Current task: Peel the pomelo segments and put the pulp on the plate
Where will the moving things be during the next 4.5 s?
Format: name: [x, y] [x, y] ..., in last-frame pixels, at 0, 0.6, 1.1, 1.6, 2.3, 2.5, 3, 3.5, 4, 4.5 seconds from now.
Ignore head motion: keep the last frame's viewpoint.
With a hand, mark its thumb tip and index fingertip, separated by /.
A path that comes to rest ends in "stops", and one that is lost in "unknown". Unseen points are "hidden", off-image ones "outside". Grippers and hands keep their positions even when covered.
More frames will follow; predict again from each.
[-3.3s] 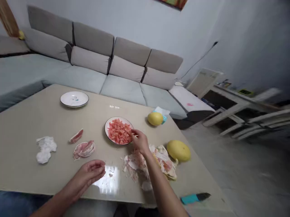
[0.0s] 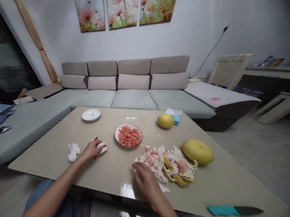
pomelo segment with white membrane: [101, 146] [115, 162] [116, 165] [119, 171] [122, 169] [122, 169] [119, 168] [117, 164] [117, 165] [119, 170]
left hand: [107, 146]/[105, 146] [115, 166]/[116, 156] [117, 169]/[118, 165] [118, 172]/[122, 170] [122, 171]/[127, 166] [123, 170]/[128, 169] [119, 165]/[124, 170] [120, 167]/[123, 168] [119, 167]/[120, 163] [123, 172]/[124, 168]
right hand: [138, 173]/[131, 165] [120, 170]/[119, 160] [121, 174]/[119, 167] [125, 174]/[122, 176] [127, 175]/[125, 177] [126, 173]/[126, 176] [132, 164]/[133, 170] [143, 158]/[144, 162] [131, 166]/[128, 164] [130, 178]/[129, 183]

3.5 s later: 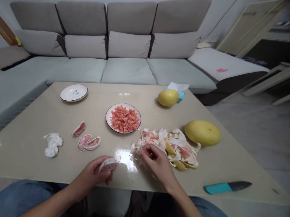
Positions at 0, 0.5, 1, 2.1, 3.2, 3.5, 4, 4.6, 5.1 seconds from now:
pomelo segment with white membrane: [108, 165] [108, 165] [111, 170] [110, 173] [111, 173] [114, 171] [112, 171] [108, 168] [113, 174]
left hand: [113, 169]/[117, 166] [112, 167]/[113, 159] [117, 172]/[118, 163] [115, 169]/[119, 173] [113, 169]/[118, 163] [119, 184]/[120, 164] [111, 171]/[116, 172] [108, 166]/[112, 163] [117, 172]/[122, 171]
right hand: [142, 150]/[143, 153] [128, 163]/[124, 161] [127, 175]/[124, 183] [124, 177]/[118, 174] [120, 173]/[120, 166] [121, 169]/[120, 174] [130, 161]/[128, 165] [139, 153]/[137, 152] [121, 174]/[119, 172]

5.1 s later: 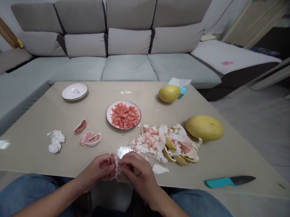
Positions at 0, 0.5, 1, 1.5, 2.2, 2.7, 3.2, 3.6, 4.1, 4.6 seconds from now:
pomelo segment with white membrane: [113, 167] [113, 165] [108, 158] [111, 160] [113, 165] [112, 159] [114, 162] [112, 162] [115, 170] [111, 166]
left hand: [116, 166]/[121, 164] [114, 163]/[117, 163] [107, 153]/[111, 152] [112, 164]/[114, 158] [115, 167]/[116, 162] [111, 158]/[113, 153] [114, 161]/[115, 156] [112, 155]/[114, 149] [116, 164]/[119, 159] [113, 164]/[117, 157]
right hand: [120, 167]/[118, 165] [124, 167]/[122, 173] [136, 150]/[132, 150] [118, 166]/[117, 164] [123, 170]/[120, 175] [130, 158]/[124, 154] [125, 162]/[124, 164] [119, 167]/[114, 162] [124, 172]/[117, 170] [135, 153]/[129, 151]

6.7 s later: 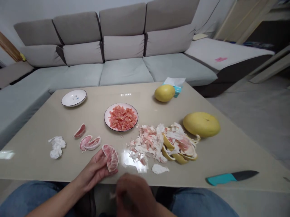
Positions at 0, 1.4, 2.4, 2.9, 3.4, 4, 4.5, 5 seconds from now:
pomelo segment with white membrane: [111, 158] [112, 164] [116, 167] [115, 169] [106, 166] [109, 166] [110, 162] [111, 163]
left hand: [110, 158]/[112, 151] [113, 163]/[114, 154] [120, 174]/[120, 159] [121, 171]/[121, 166] [106, 155]/[116, 153] [109, 159]/[114, 152] [112, 159]/[112, 154] [115, 168]/[112, 154]

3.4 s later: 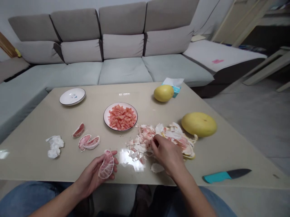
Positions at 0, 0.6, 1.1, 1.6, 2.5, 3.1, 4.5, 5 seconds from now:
pomelo segment with white membrane: [106, 165] [109, 165] [110, 161] [112, 162] [104, 168] [109, 161] [117, 170] [110, 168]
left hand: [106, 154]/[116, 152] [109, 158]/[115, 151] [112, 159]/[112, 153] [116, 167]/[112, 153] [106, 170]/[107, 156] [109, 162]/[111, 153] [119, 170]/[125, 162] [112, 158]/[120, 159]
right hand: [153, 140]/[155, 145] [145, 142]/[142, 145] [117, 172]/[113, 170] [120, 170]/[116, 173] [133, 158]/[135, 160] [142, 146]/[141, 148] [122, 173]/[121, 176] [126, 166]/[129, 167]

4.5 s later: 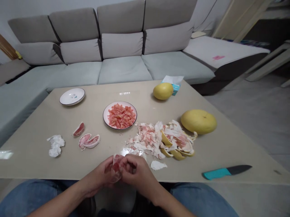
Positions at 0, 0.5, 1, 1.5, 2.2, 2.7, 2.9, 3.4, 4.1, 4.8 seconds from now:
pomelo segment with white membrane: [116, 168] [109, 166] [109, 168] [111, 170] [101, 170] [109, 169] [110, 168] [108, 165] [109, 168] [107, 171]
left hand: [117, 167]/[124, 160] [111, 156]/[118, 157] [112, 161]/[118, 157] [114, 164]/[118, 167] [106, 162]/[113, 170] [111, 173]/[119, 157] [113, 172]/[119, 158] [113, 168]/[116, 163] [111, 168]/[117, 163] [113, 169]/[114, 168]
right hand: [120, 170]/[120, 173] [125, 164]/[128, 165] [114, 170]/[118, 167] [120, 165]/[127, 179] [148, 141]/[153, 152] [137, 149]/[134, 156] [136, 150]/[132, 155] [141, 144]/[144, 151] [120, 167]/[116, 164] [126, 162]/[121, 163]

